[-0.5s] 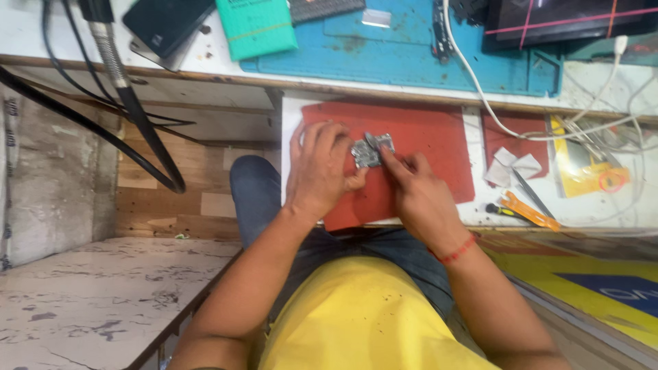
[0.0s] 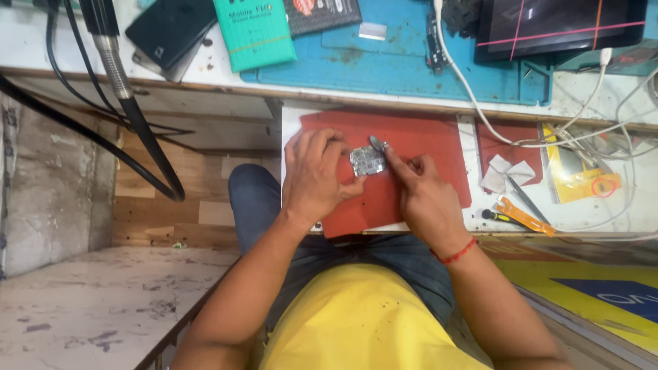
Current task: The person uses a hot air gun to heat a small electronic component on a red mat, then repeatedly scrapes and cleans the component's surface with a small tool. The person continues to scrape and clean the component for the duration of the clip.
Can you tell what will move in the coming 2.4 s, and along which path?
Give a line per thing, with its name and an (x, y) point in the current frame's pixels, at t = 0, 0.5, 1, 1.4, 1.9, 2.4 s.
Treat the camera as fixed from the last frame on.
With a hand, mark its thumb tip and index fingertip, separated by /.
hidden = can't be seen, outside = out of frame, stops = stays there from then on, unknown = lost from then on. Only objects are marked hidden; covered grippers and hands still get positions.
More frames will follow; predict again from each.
small grey cleaning brush: (377, 145) (384, 143) (381, 161) (372, 160) (362, 166) (382, 154)
right hand: (404, 182)/(387, 148) (416, 186)/(396, 153) (404, 196)/(388, 164) (403, 195)/(381, 168) (399, 200)/(371, 169) (413, 187)/(389, 157)

